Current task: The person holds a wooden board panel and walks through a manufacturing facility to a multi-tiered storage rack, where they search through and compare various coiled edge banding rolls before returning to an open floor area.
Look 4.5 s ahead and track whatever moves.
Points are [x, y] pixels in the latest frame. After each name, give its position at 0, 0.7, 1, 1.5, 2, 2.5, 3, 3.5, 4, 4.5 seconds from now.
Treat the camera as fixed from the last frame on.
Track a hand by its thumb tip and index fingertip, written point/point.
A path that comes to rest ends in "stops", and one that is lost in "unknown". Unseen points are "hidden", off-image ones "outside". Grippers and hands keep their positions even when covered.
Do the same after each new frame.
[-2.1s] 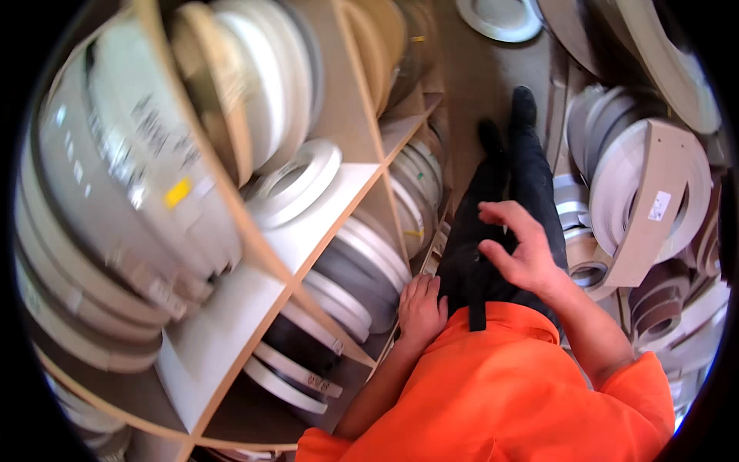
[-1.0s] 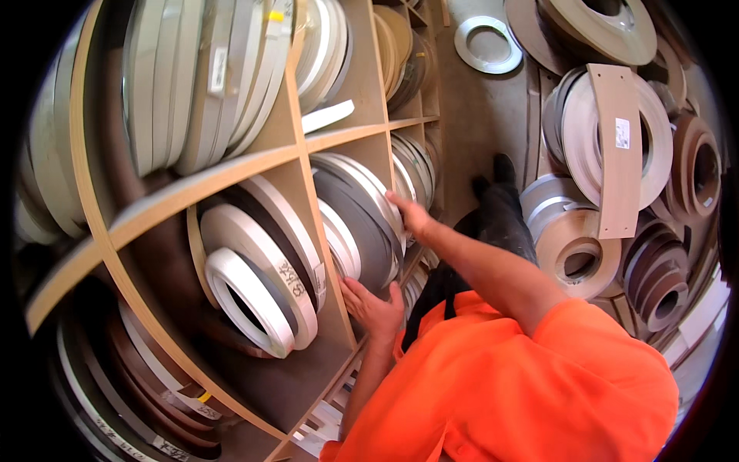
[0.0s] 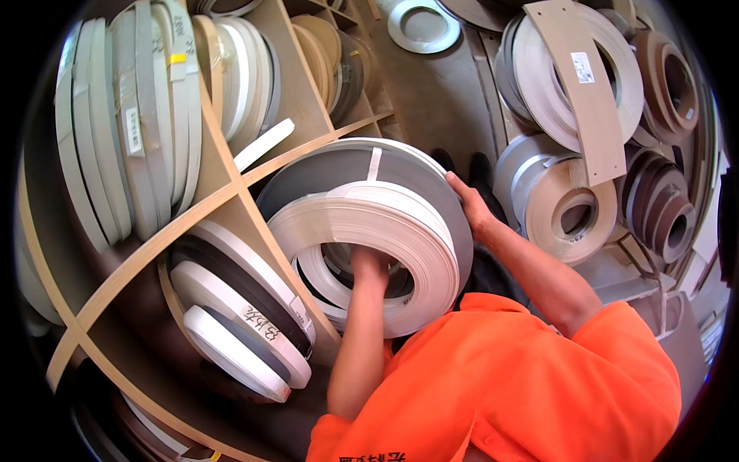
stack of white and gray edge banding rolls: [364, 240] [382, 237] [419, 241] [501, 250] [526, 251] [574, 241] [571, 237] stops
small white edge banding rolls: hidden hidden hidden [311, 245] [311, 245] [311, 245] [299, 246] [304, 254] [310, 260] [331, 260]
beige edge banding roll with handwriting: hidden hidden hidden [333, 227] [333, 227] [333, 227] [333, 227] [333, 227] [362, 235] [517, 233]
left hand: [362, 230]/[372, 220] [405, 210]/[422, 200] [466, 214]/[479, 207] [539, 240]/[546, 236] [571, 244]/[575, 242] [568, 281]/[568, 271] [342, 239]/[298, 245] [339, 254]/[299, 256] [336, 257]/[298, 262] [394, 232]/[357, 222]
right hand: [452, 174]/[435, 193] [476, 201]/[453, 213] [510, 233]/[483, 234] [513, 307]/[503, 289] [535, 323]/[528, 306] [586, 300]/[598, 297] [584, 278]/[610, 266] [371, 283]/[358, 272] [406, 276]/[394, 268] [574, 264]/[548, 257]

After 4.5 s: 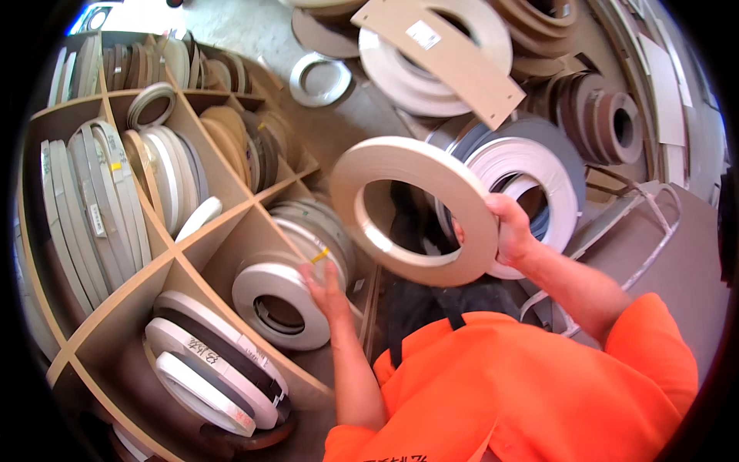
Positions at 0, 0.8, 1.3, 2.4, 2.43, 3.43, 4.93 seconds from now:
wooden board panel with label: [439, 55] [439, 55] [439, 55] [437, 54] [436, 54] [402, 68] [462, 45]
beige edge banding roll with handwriting: [413, 213] [537, 116] [613, 134] [329, 145] [329, 140] [349, 98] [324, 165]
left hand: [320, 262]/[292, 267] outside/[350, 382] outside [318, 184]/[325, 153] [322, 181]/[327, 149] [384, 136]/[361, 100] [388, 225]/[356, 197]
right hand: [479, 208]/[453, 217] [688, 217]/[632, 168] [675, 203]/[633, 143] [458, 71]/[478, 44] [456, 70]/[477, 44] [443, 72]/[445, 81] [488, 62]/[501, 52]

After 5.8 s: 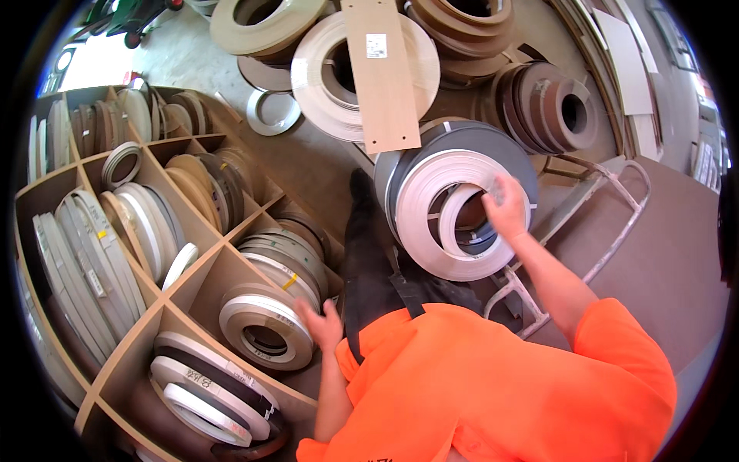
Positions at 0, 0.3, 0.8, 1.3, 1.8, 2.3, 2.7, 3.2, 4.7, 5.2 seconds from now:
stack of white and gray edge banding rolls: [460, 206] [458, 204] [461, 207] [461, 210] [454, 235] [414, 274] [337, 314] [295, 321] [249, 323] [255, 321]
left hand: [326, 302]/[299, 298] [406, 228]/[380, 217] [385, 212]/[402, 213] [388, 209]/[405, 210] [374, 230]/[390, 234] [341, 283]/[356, 275] [317, 336]/[321, 321] [314, 359]/[310, 342] [366, 364]/[361, 348] [363, 365]/[357, 349]
right hand: [486, 198]/[495, 175] [517, 192]/[538, 170] [537, 155]/[520, 164] [533, 161]/[521, 163] [535, 180]/[518, 181] [506, 198]/[489, 202] [378, 152]/[380, 180] [253, 189]/[279, 199] [215, 258]/[223, 259] [275, 248]/[289, 261]

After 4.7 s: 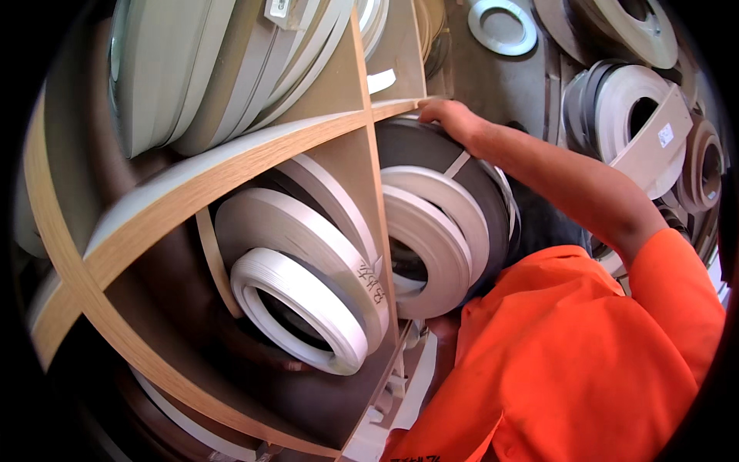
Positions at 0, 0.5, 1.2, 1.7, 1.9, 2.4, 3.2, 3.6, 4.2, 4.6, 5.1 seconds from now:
stack of white and gray edge banding rolls: [439, 225] [430, 220] [409, 190] [409, 190] hidden hidden hidden hidden hidden hidden hidden
wide beige edge banding roll: [635, 23] [635, 23] [635, 23] [635, 23] [635, 23] [626, 11] hidden hidden hidden hidden hidden
left hand: [427, 303]/[435, 286] [423, 302]/[427, 283] [441, 244]/[435, 232] [504, 156]/[491, 137] [584, 95]/[587, 60] [601, 47]/[625, 34] unknown
right hand: [419, 111]/[415, 116] [480, 161]/[467, 176] [471, 164]/[478, 150] [639, 162]/[647, 173] [638, 159]/[650, 176] [636, 171]/[636, 176] unknown

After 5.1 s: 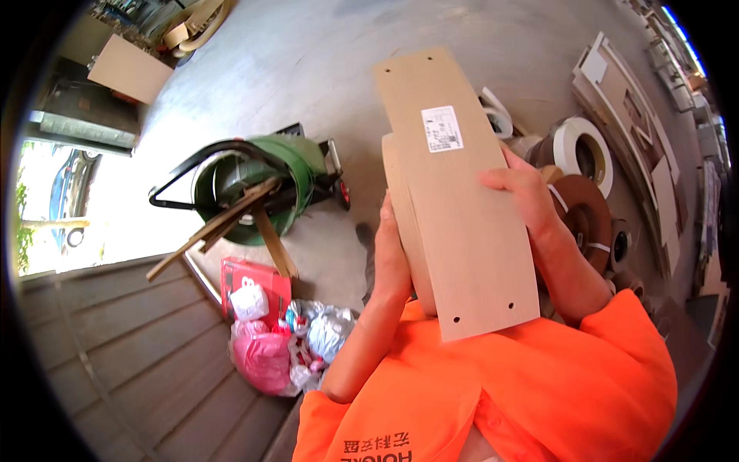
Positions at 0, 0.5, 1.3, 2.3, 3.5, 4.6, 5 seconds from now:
wooden board panel with label: [460, 191] [405, 115] outside outside outside outside outside
wide beige edge banding roll: [406, 222] [350, 147] outside outside outside outside outside
left hand: [379, 211]/[406, 196] [331, 133]/[358, 121] outside outside outside outside outside
right hand: [486, 172]/[468, 149] [448, 109]/[435, 94] outside outside outside outside outside

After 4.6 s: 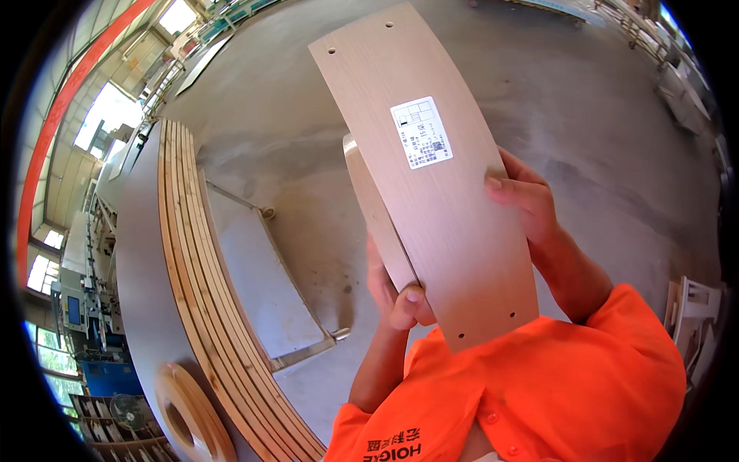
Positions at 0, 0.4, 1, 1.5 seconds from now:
wooden board panel with label: [439, 179] [315, 80] [262, 81] [226, 79]
wide beige edge banding roll: [383, 225] [301, 150] [248, 104] [219, 99]
left hand: [415, 288]/[383, 224] [273, 148]/[298, 136] [236, 99]/[249, 91] [207, 98]/[218, 94]
right hand: [491, 181]/[459, 146] [323, 58]/[317, 64] [264, 69]/[263, 72] [224, 70]/[225, 74]

